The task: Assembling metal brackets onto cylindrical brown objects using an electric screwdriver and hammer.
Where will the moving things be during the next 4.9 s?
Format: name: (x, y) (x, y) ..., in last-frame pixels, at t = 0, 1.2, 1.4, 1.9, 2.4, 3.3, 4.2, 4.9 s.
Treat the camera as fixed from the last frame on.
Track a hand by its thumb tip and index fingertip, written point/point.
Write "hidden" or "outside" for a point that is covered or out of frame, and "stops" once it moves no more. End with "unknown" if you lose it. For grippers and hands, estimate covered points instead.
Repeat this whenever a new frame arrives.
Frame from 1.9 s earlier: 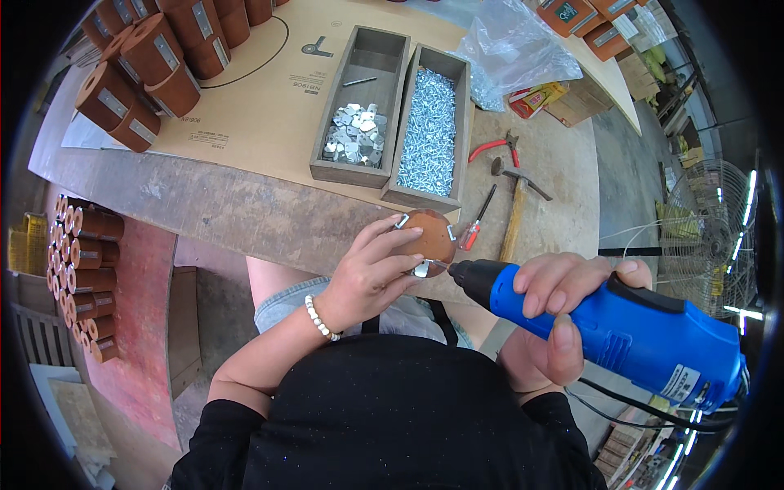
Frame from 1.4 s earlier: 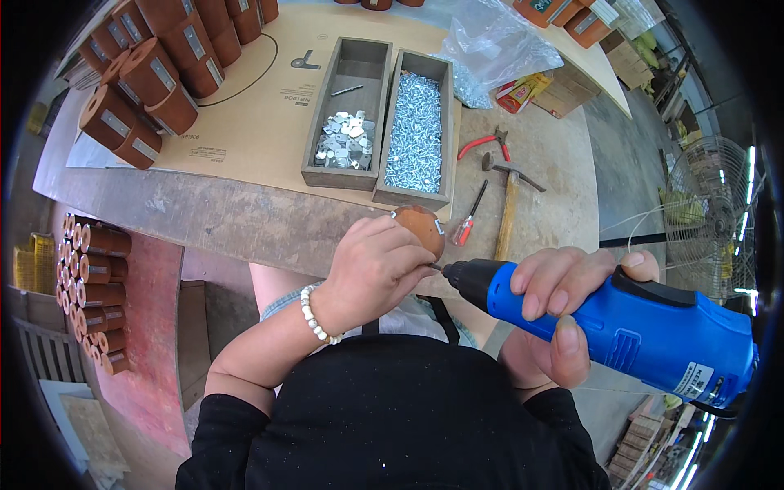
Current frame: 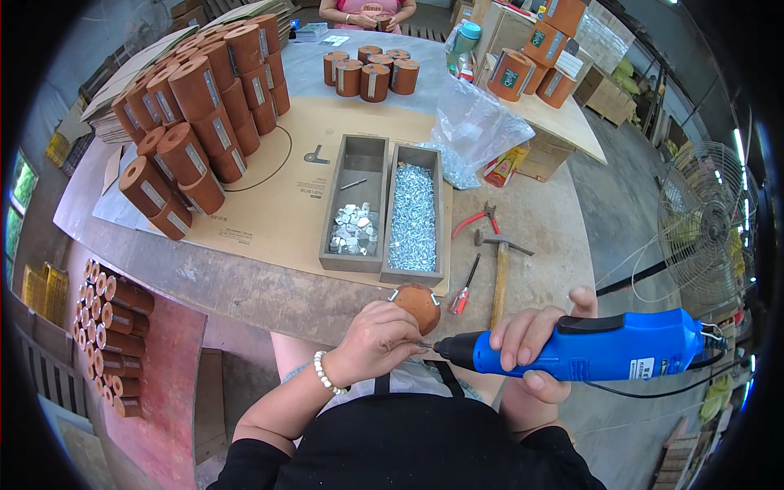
blue electric screwdriver: (582, 348) (545, 306) (544, 306) (539, 306) (543, 307) (532, 306) (508, 289) (571, 317)
left hand: (417, 348)/(414, 339) (390, 328)/(419, 318) (391, 329)/(418, 319) (405, 330)/(416, 321) (417, 330)/(416, 322) (419, 333)/(415, 323) (414, 338)/(413, 322) (408, 338)/(407, 321)
right hand: (529, 376)/(578, 287) (449, 314)/(487, 258) (446, 315)/(483, 257) (442, 318)/(477, 258) (448, 321)/(479, 262) (445, 318)/(471, 276) (438, 313)/(465, 267) (553, 325)/(583, 266)

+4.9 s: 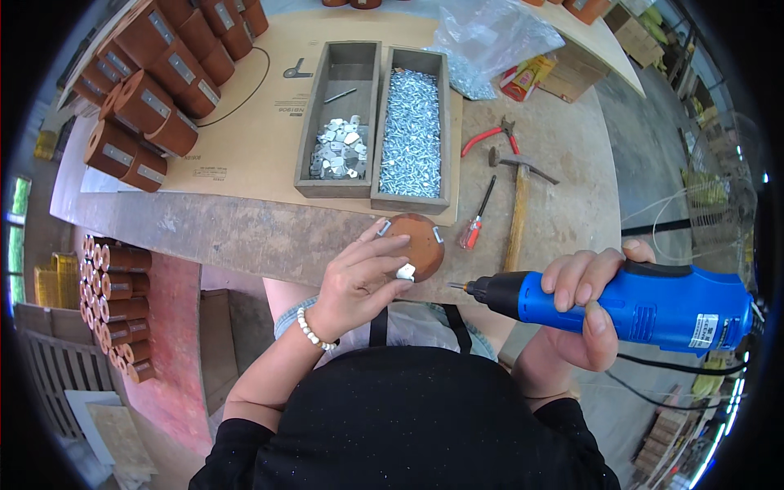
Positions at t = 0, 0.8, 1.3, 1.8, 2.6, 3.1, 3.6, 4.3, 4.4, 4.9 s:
blue electric screwdriver: (619, 304) (619, 317) (628, 326) (627, 326) (631, 338) (630, 336) (619, 346) (608, 366) (607, 362) (629, 339)
brown cylinder: (412, 246) (406, 245) (409, 246) (397, 254) (395, 241) stops
small metal bracket: (405, 272) (399, 272) (407, 271) (394, 258) (371, 235) stops
small silver screw: hidden hidden hidden hidden hidden (440, 185) (428, 282) (437, 289) (437, 288) (453, 277)
left hand: (406, 286)/(403, 265) (404, 285)/(398, 266) (425, 275)/(406, 214) (401, 290)/(413, 211) (407, 175)/(408, 163) (427, 193)/(425, 189) (414, 284)/(426, 281) (432, 289)/(436, 289) (428, 283)/(434, 281) (333, 156)/(338, 143)
right hand: (596, 314)/(642, 230) (600, 321)/(629, 252) (601, 328)/(639, 259) (604, 325)/(644, 257) (606, 337)/(654, 268) (631, 342)/(673, 273) (629, 380)/(680, 293) (604, 405)/(682, 333) (611, 398)/(683, 325) (657, 378)/(701, 300)

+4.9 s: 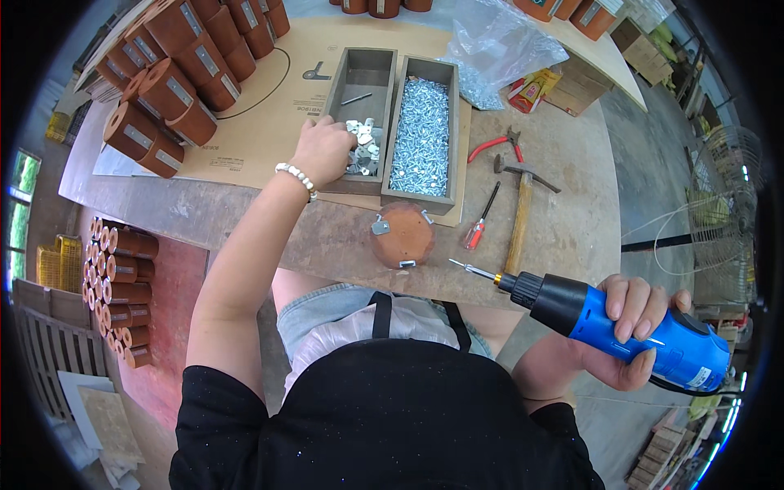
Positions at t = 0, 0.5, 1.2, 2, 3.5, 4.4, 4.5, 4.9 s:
blue electric screwdriver: (622, 326) (625, 337) (621, 338) (604, 327) (565, 272) (549, 275) (552, 276) (545, 264)
small metal bracket: hidden hidden (352, 137) (406, 256) stops
small silver screw: (456, 262) (465, 266) (462, 274) (439, 272) (388, 255) hidden hidden hidden
left hand: (348, 153)/(353, 142) (346, 154)/(346, 149) (350, 139)/(347, 134) (402, 269)/(401, 246) (409, 273)/(408, 249) stops
right hand: (651, 361)/(693, 289) (649, 372)/(693, 300) (643, 373)/(689, 299) (628, 359)/(674, 278) (482, 269)/(542, 180) (440, 263)/(491, 189) (443, 262)/(490, 193) (424, 256)/(479, 180)

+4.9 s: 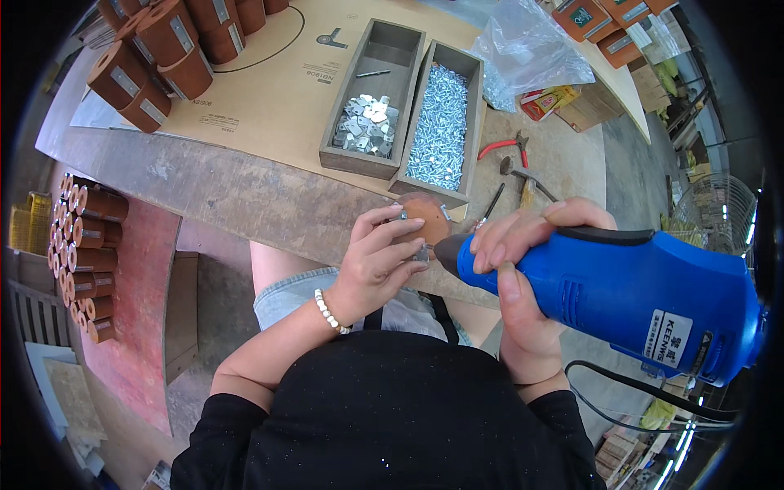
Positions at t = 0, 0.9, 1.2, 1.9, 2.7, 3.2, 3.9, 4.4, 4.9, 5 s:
blue electric screwdriver: (608, 292) (592, 248) (587, 255) (606, 209) (629, 282) (620, 295) (628, 325) (627, 333) (631, 321) (633, 321)
brown cylinder: (419, 225) (420, 224) (420, 224) (425, 222) (423, 234) (422, 240) (444, 254) stops
small metal bracket: (401, 214) (403, 215) (404, 215) (407, 210) (399, 210) (394, 210) (417, 203) stops
small metal bracket: (421, 255) (420, 253) (419, 252) (430, 262) (428, 279) (430, 273) (439, 260) stops
small silver screw: hidden hidden hidden hidden hidden hidden hidden hidden (469, 198) (473, 221)
left hand: (416, 267)/(419, 244) (418, 268)/(420, 244) (417, 267)/(420, 244) (417, 261)/(421, 239) (419, 254)/(420, 236) (419, 258)/(401, 199) (443, 187)/(464, 148) (430, 152)/(433, 149) (462, 200)/(465, 192) (465, 224)/(469, 216)
right hand: (491, 267)/(553, 199) (482, 244)/(537, 174) (479, 250)/(532, 181) (444, 229)/(484, 164) (620, 278)/(645, 222) (610, 296)/(634, 240) (623, 326)/(648, 273) (629, 332)/(654, 285) (638, 326)/(662, 277) (639, 325)/(666, 277)

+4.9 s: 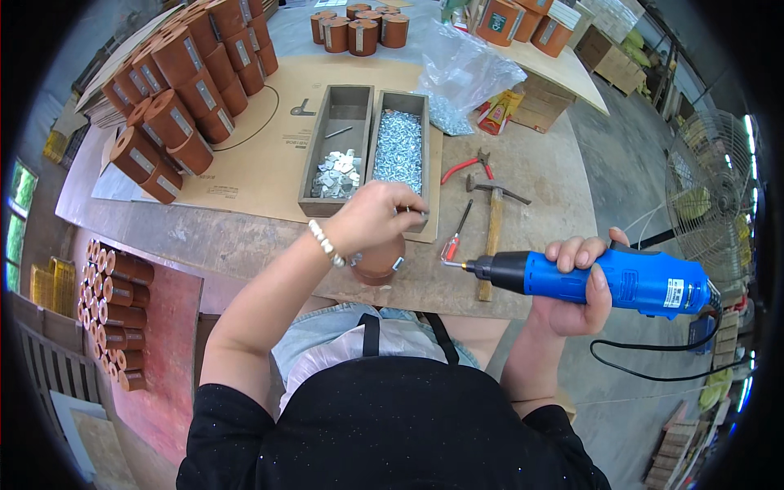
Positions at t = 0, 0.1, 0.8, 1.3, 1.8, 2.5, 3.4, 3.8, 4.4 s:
blue electric screwdriver: (595, 277) (594, 275) (589, 286) (593, 314) (586, 290) (590, 290) (601, 301) (600, 300) (588, 297)
small metal bracket: (376, 227) (376, 227) (376, 227) (376, 227) (389, 234) (404, 242) stops
small metal bracket: (355, 260) (355, 260) (355, 260) (355, 260) (355, 260) (355, 260) (355, 260) (355, 260) (359, 230)
small metal bracket: hidden hidden hidden hidden hidden hidden hidden (342, 165) (390, 276)
small silver screw: (424, 214) (427, 232) (431, 263) (432, 281) (424, 265) (438, 265) (445, 270) (441, 272) (427, 273)
left hand: (417, 218)/(419, 211) (421, 236)/(423, 229) (425, 274)/(429, 263) (427, 289)/(428, 286) (409, 283)/(383, 206) (372, 281)/(393, 211) (326, 177)/(329, 174) (336, 171)/(340, 165) (378, 284)/(381, 280)
right hand: (600, 278)/(618, 222) (599, 275)/(621, 220) (591, 292)/(620, 228) (572, 348)/(629, 265) (588, 304)/(624, 231) (604, 302)/(633, 235) (599, 313)/(635, 244) (603, 312)/(635, 242) (592, 310)/(627, 236)

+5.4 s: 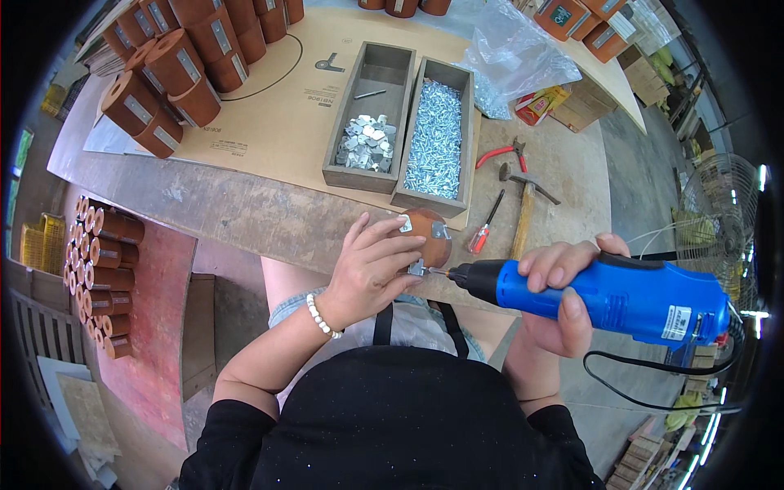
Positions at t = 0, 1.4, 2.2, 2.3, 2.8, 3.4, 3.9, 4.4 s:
blue electric screwdriver: (603, 294) (575, 284) (571, 257) (569, 254) (565, 245) (575, 244) (621, 279) (617, 271)
small metal bracket: (404, 223) (416, 226) (422, 226) (422, 227) (422, 228) (419, 227) (406, 222) (395, 221)
right hand: (570, 300)/(615, 226) (483, 287)/(547, 203) (486, 258)/(545, 195) (485, 254)/(542, 192) (471, 245)/(531, 191) (530, 249)/(566, 178) (616, 276)/(637, 230) (610, 255)/(624, 241)

